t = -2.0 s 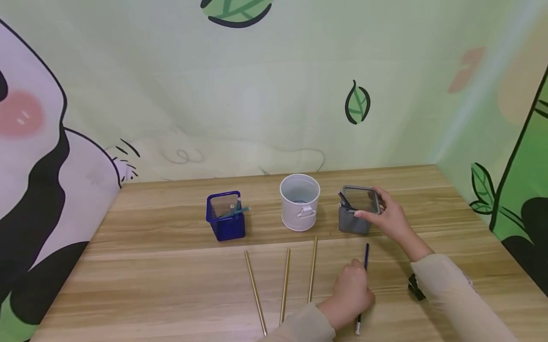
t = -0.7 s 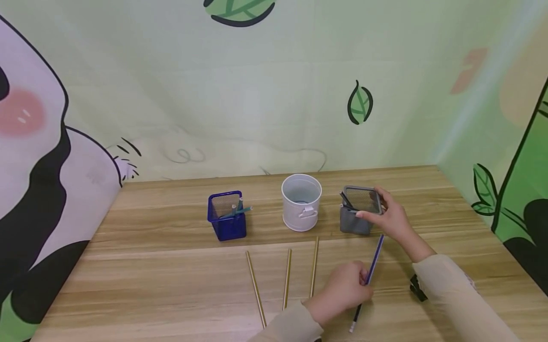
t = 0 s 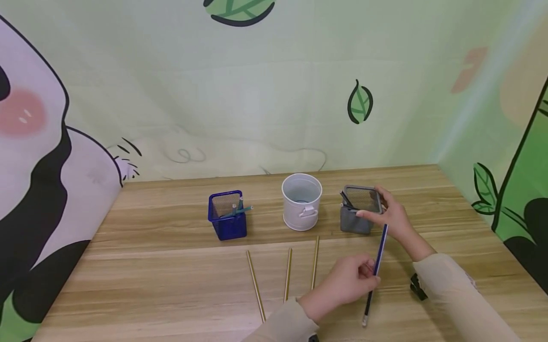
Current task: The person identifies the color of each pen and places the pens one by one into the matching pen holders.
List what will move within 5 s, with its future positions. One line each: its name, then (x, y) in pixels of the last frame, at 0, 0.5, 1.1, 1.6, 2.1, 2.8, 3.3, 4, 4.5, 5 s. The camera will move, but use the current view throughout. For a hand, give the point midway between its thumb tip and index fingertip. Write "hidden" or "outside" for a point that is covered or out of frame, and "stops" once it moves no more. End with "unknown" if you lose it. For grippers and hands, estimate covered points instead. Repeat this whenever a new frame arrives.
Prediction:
dark blue-black pencil: (375, 276) (377, 257) (378, 234) (377, 215) (368, 199) (360, 200) (362, 205) (358, 208) stops
left hand: (366, 269) (369, 255) (371, 235) (369, 215) (364, 202) (355, 201) (355, 202) (353, 204) stops

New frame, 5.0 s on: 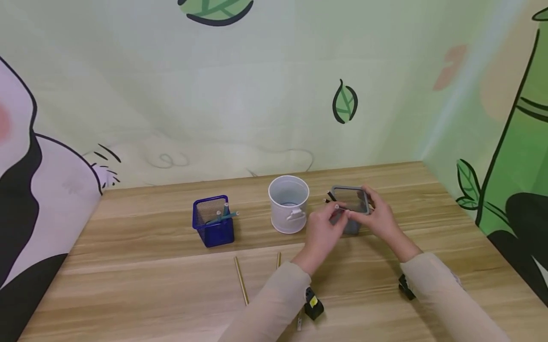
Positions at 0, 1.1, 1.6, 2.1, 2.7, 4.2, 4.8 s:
left hand: (338, 207) (333, 206) (328, 211) (322, 213) (299, 213) (244, 253) (240, 272)
right hand: (347, 197) (346, 197) (346, 196) (343, 194) (334, 182) (281, 176) (277, 185)

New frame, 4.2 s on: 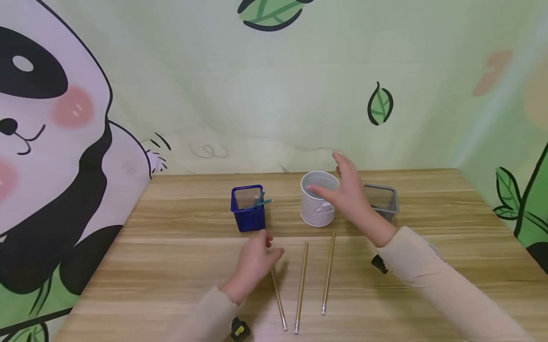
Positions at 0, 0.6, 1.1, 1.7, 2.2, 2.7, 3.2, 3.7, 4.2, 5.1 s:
gold pencil: (277, 290) (277, 290) (277, 287) (276, 286) (277, 286) (277, 286) (277, 286) (278, 283) (279, 272) (285, 249)
left hand: (275, 239) (270, 256) (272, 259) (271, 261) (271, 261) (271, 263) (272, 262) (275, 258) (277, 250) (284, 234)
right hand: (315, 170) (310, 179) (313, 184) stops

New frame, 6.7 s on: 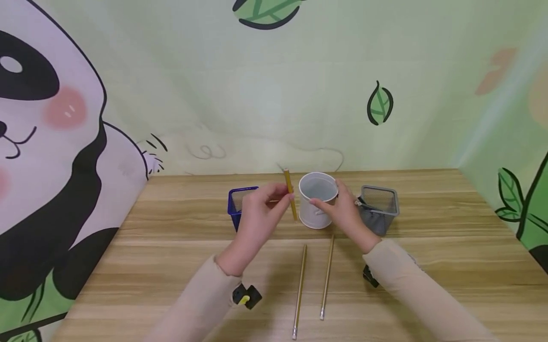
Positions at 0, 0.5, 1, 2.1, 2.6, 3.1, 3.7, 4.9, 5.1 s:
gold pencil: (291, 195) (295, 180) (300, 177) (302, 187) (303, 189) stops
left hand: (288, 192) (293, 177) (297, 173) (300, 183) (301, 186) (302, 188) (305, 191) stops

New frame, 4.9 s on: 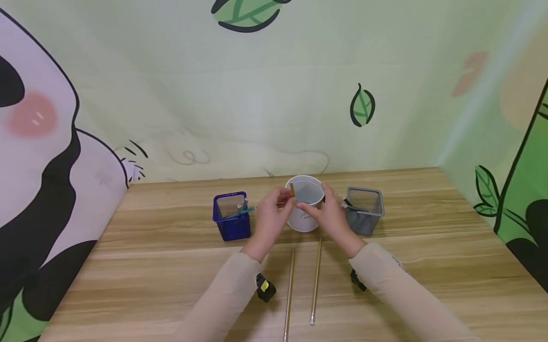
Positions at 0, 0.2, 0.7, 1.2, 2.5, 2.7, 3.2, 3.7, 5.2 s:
left hand: (289, 194) (289, 195) (291, 202) (287, 213) (288, 259) (287, 261) stops

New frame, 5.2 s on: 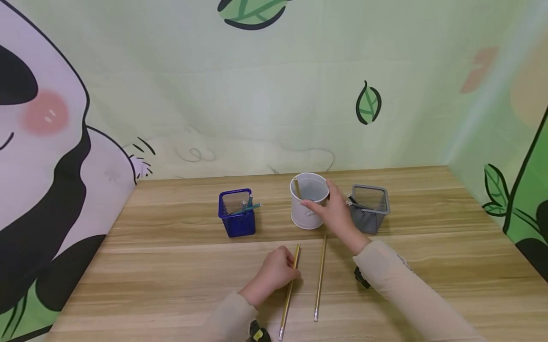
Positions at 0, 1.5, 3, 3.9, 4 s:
gold pencil: (289, 292) (288, 279) (285, 242) (280, 208) (279, 206)
left hand: (291, 263) (288, 252) (279, 222) (272, 202) (270, 200)

